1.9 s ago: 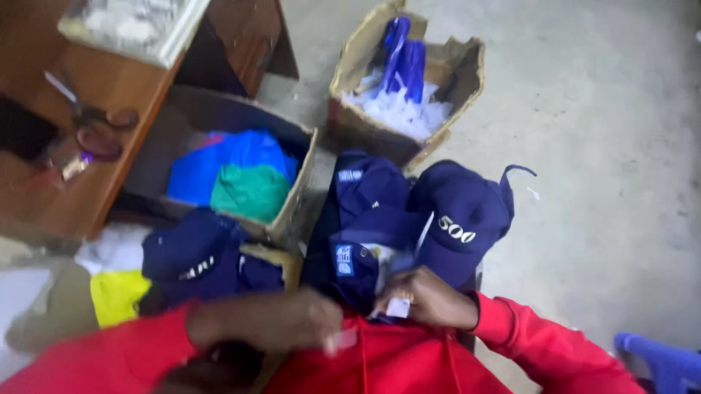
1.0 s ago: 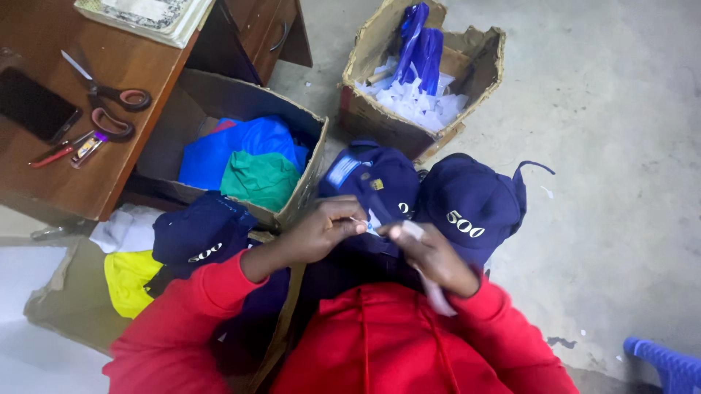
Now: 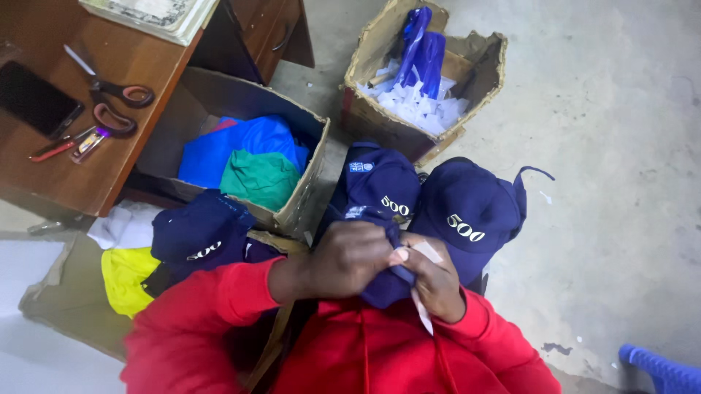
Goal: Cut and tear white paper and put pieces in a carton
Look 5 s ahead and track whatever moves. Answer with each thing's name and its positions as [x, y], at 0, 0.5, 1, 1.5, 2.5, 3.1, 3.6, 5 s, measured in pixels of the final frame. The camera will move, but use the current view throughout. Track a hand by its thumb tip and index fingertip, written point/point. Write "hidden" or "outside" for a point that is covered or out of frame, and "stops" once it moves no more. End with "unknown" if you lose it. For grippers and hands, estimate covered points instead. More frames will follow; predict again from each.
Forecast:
navy cap with 500 logo: [378, 263] [387, 226] [422, 206] [484, 202] [465, 194] [469, 196] [483, 215] [483, 215]
navy cap with 500 logo: [381, 184] [381, 184] [381, 184] [381, 184] [381, 184] [382, 197] [406, 201] [405, 233]
white paper strip: [423, 290] [437, 249] [477, 253] [527, 244] [432, 113] hidden hidden hidden
left hand: [401, 259]/[388, 266] [341, 175]/[357, 195] [428, 54]/[419, 37] [473, 156]/[472, 136] [442, 96]/[434, 97] [393, 163]/[397, 155] [379, 206]/[373, 200] [369, 177]/[379, 199]
right hand: [395, 250]/[400, 257] [416, 214]/[420, 224] [473, 223]/[473, 233] [550, 190]/[537, 187] [466, 180]/[482, 161] [485, 180]/[497, 165] [492, 190]/[439, 175] [437, 217]/[422, 225]

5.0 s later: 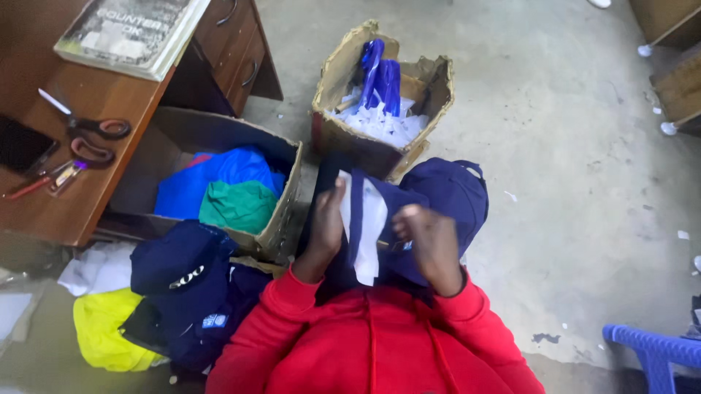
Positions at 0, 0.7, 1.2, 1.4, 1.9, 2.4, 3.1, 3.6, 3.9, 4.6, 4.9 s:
large scissors with dark handles: [79, 126] [79, 126] [79, 126] [79, 126] [79, 126] [67, 115] [335, 217] [351, 236] [350, 234] [359, 217] [362, 205]
navy cap with 500 logo: [378, 228] [362, 204] [360, 201] [352, 203] [311, 218] [320, 205] [326, 167] [330, 165] [333, 157] [324, 166] [314, 164]
white backing paper sheet: [364, 224] [359, 184] [364, 176] [350, 181] [349, 175] [368, 165] [370, 151] [385, 150] [390, 148] [388, 157] [391, 165]
left hand: [341, 185]/[353, 205] [334, 179]/[340, 186] [356, 213]/[352, 211] [342, 203]/[344, 216] [290, 167]/[300, 169] [88, 126]/[85, 130] [326, 231]/[326, 231] [352, 273]/[351, 252] [353, 272]/[351, 253] [365, 250]/[359, 229] [368, 242]/[360, 229]
right hand: [404, 209]/[393, 220] [391, 173]/[361, 176] [373, 181]/[394, 159] [382, 180]/[393, 157] [356, 182]/[365, 186] [361, 158]/[373, 161] [372, 147]/[372, 141] [390, 148]/[388, 140] [395, 146]/[393, 136] [392, 157]/[389, 142] [391, 166]/[389, 152]

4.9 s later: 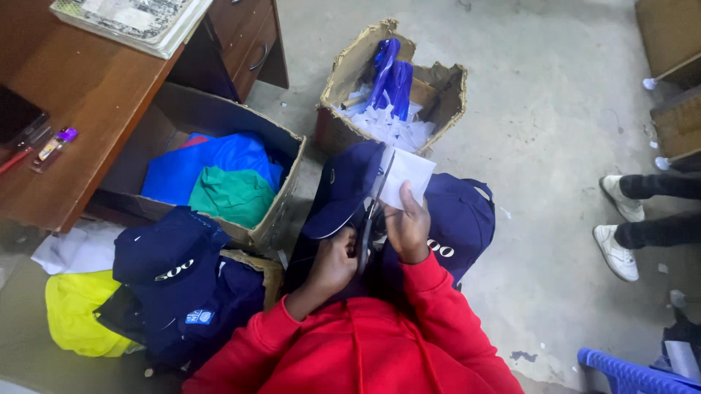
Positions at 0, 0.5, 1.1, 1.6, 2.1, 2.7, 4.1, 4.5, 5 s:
large scissors with dark handles: [369, 217] [349, 219] [312, 243] [342, 136] [291, 174] [313, 218] [318, 237] [313, 231] [307, 218]
navy cap with 500 logo: [348, 192] [362, 190] [373, 182] [344, 205] [350, 209] [349, 212] [349, 208] [344, 207] [339, 205]
white backing paper sheet: [405, 180] [401, 195] [406, 165] [360, 169] [337, 192] [341, 190] [341, 188] [336, 189] [332, 188]
left hand: [370, 254]/[362, 239] [330, 256]/[325, 251] [278, 273]/[277, 254] [346, 182]/[323, 166] [316, 198]/[303, 198] [318, 255]/[319, 257] [325, 266]/[321, 263] [319, 258]/[314, 254] [317, 244]/[312, 242]
right hand: [405, 181]/[404, 166] [401, 186]/[397, 177] [390, 170]/[394, 162] [343, 175]/[350, 166] [329, 189]/[332, 184] [333, 182]/[337, 176] [337, 178]/[338, 178] [331, 183]/[332, 182] [327, 190]/[329, 185]

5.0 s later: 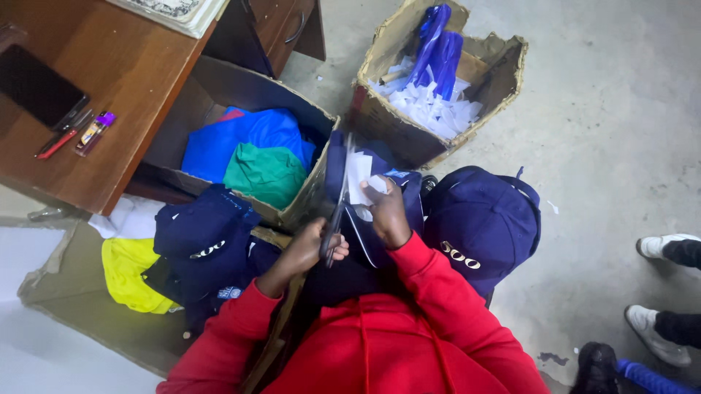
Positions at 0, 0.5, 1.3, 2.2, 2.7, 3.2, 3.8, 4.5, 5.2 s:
large scissors with dark handles: [336, 213] [315, 216] [337, 238] [317, 170] [316, 172] [326, 177] [307, 157] [316, 157] [333, 161]
navy cap with 500 logo: [370, 199] [364, 209] [372, 175] [382, 178] [371, 171] [385, 190] [389, 177] [368, 169] [376, 174]
white backing paper sheet: [365, 181] [367, 195] [385, 150] [373, 198] [390, 199] [383, 214] [398, 202] [399, 185] [389, 209]
left hand: [346, 239]/[340, 235] [295, 240]/[289, 233] [321, 282]/[320, 273] [357, 197]/[326, 179] [347, 191]/[334, 195] [349, 206]/[336, 201] [342, 176]/[333, 171] [351, 178]/[344, 169] [351, 191]/[338, 184]
right hand: [359, 183]/[362, 177] [373, 175]/[364, 184] [376, 151]/[376, 148] [353, 200]/[362, 193] [380, 191]/[383, 187] [360, 213]/[374, 213] [383, 200]/[396, 186] [393, 178]/[402, 170] [369, 209]/[375, 206]

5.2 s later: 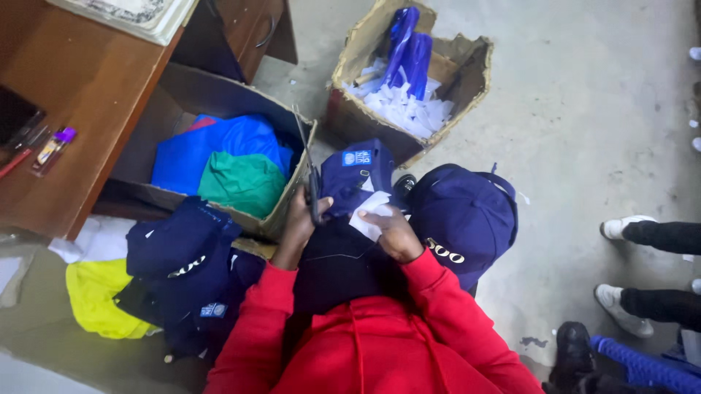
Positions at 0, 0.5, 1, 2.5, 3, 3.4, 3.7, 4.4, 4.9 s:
large scissors with dark handles: [312, 170] [326, 166] [318, 271] [323, 244] [325, 248] [327, 244] [324, 221] [301, 166] [375, 132]
navy cap with 500 logo: [356, 181] [351, 181] [349, 179] [344, 186] [348, 184] [347, 183] [347, 185] [348, 181] [415, 190]
white backing paper sheet: [371, 214] [377, 212] [377, 206] [352, 222] [361, 225] [357, 231] [354, 237] hidden hidden
left hand: [332, 199]/[318, 192] [331, 202]/[312, 194] [311, 307]/[301, 294] [309, 276]/[300, 266] [315, 282]/[302, 269] [318, 279]/[304, 275] [320, 254]/[313, 249] [320, 198]/[309, 188] [419, 183]/[412, 157]
right hand: [351, 216]/[357, 213] [366, 211]/[367, 206] [365, 207]/[368, 201] [333, 233]/[341, 217] [347, 225]/[357, 220] [345, 235]/[352, 230] [340, 241]/[346, 237] [436, 57]/[455, 54] [408, 254]/[417, 192]

